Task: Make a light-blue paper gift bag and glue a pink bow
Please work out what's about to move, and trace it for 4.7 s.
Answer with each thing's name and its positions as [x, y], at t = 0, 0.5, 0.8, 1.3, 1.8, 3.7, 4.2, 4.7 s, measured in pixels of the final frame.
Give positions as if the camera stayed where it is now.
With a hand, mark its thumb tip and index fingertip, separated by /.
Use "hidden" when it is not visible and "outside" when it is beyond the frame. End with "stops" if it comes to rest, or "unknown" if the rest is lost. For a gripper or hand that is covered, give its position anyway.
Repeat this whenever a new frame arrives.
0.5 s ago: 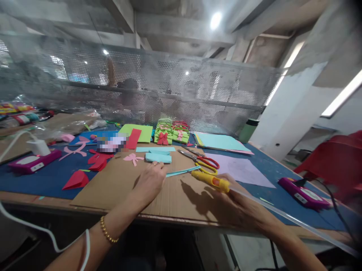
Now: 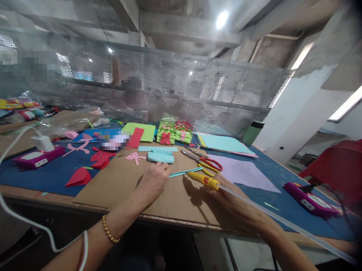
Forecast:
yellow hot glue gun: [210, 181] [202, 179] [206, 177] [204, 177] [210, 174] [207, 176] [204, 175] [198, 177]

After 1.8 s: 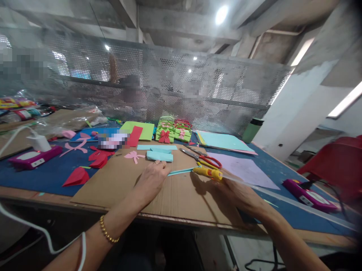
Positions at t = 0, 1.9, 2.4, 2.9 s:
yellow hot glue gun: [209, 172] [207, 174] [203, 173] [197, 175]
right hand: [213, 180]/[211, 181] [213, 183]/[214, 187] [208, 182]/[209, 186] [199, 182]/[203, 190]

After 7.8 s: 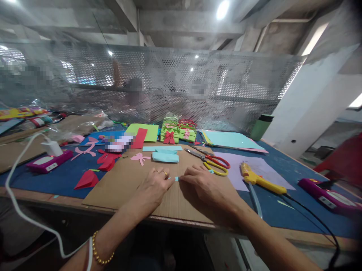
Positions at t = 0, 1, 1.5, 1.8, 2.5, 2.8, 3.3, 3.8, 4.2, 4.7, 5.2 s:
narrow folded light-blue paper strip: [177, 178] [189, 177] [191, 177] [189, 177] [196, 168] [179, 158] [185, 160] [191, 151] [192, 153] [198, 154] [207, 166]
left hand: [163, 183]/[175, 182] [187, 182]/[192, 182] [185, 182]/[192, 182] [184, 180]/[192, 180] [196, 167]/[195, 167] [195, 147]/[194, 152] [191, 138]/[186, 142] [191, 137]/[185, 141] [189, 140]/[186, 146] [191, 138]/[186, 145] [199, 145]/[194, 152]
right hand: [191, 181]/[180, 185] [210, 179]/[198, 177] [213, 180]/[208, 181] [214, 179]/[208, 178] [209, 168]/[207, 173] [202, 138]/[202, 144] [186, 150]/[192, 159] [192, 156]/[198, 164] [196, 155]/[192, 152] [201, 150]/[201, 156] [194, 150]/[197, 160]

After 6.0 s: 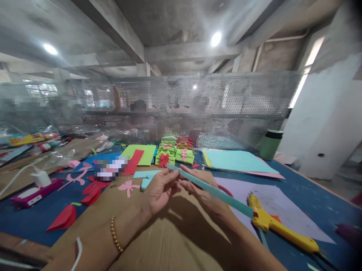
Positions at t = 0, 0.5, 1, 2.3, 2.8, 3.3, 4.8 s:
narrow folded light-blue paper strip: [214, 191] [239, 166] [218, 168] [190, 190] [185, 209] [186, 194] [186, 194]
folded light-blue paper bag: [147, 183] [147, 183] [165, 190] [145, 202] [147, 216] [155, 212] [150, 221]
left hand: [181, 170]/[179, 171] [161, 180]/[157, 173] [160, 186]/[159, 172] [159, 188]/[167, 178] [168, 202]/[174, 190] [169, 202]/[172, 203] [163, 212]/[165, 217]
right hand: [183, 179]/[180, 170] [208, 161]/[205, 176] [196, 169]/[198, 187] [180, 199]/[192, 211] [180, 200]/[189, 212] [173, 212]/[180, 223] [170, 227]/[176, 232]

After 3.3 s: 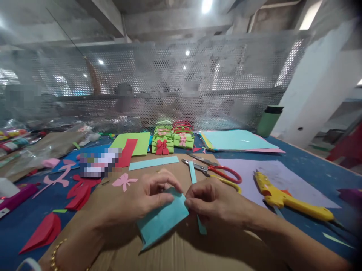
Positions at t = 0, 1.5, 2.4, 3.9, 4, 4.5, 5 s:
yellow hot glue gun: [280, 198] [280, 198] [280, 198] [280, 198] [280, 198] [270, 193] [259, 177]
folded light-blue paper bag: [163, 218] [158, 228] [160, 229] [148, 230] [150, 232] [143, 229] [145, 228]
left hand: [177, 198]/[181, 197] [171, 209]/[174, 214] [168, 211]/[169, 216] [167, 204]/[166, 208] [168, 207]/[166, 210] [163, 206]/[164, 209] [161, 206]/[164, 210]
right hand: [183, 207]/[192, 218] [181, 224]/[188, 228] [179, 221]/[186, 231] [226, 261]/[204, 243] outside/[225, 264] [283, 203]/[272, 193] [266, 188]/[260, 190]

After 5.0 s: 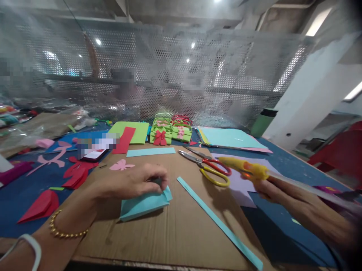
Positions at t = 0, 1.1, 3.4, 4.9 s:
yellow hot glue gun: [249, 169] [205, 176] [263, 181] [263, 181]
narrow folded light-blue paper strip: [214, 217] [214, 217] [214, 217] [176, 192]
right hand: [254, 179]/[248, 181] [212, 183]/[202, 181] unknown

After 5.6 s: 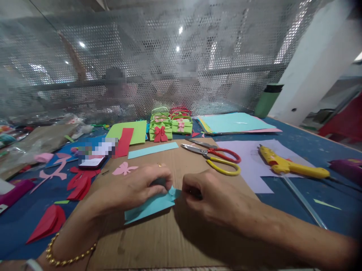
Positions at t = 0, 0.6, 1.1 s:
right hand: [190, 196]/[190, 204] [186, 199]/[183, 206] [186, 198]/[181, 205]

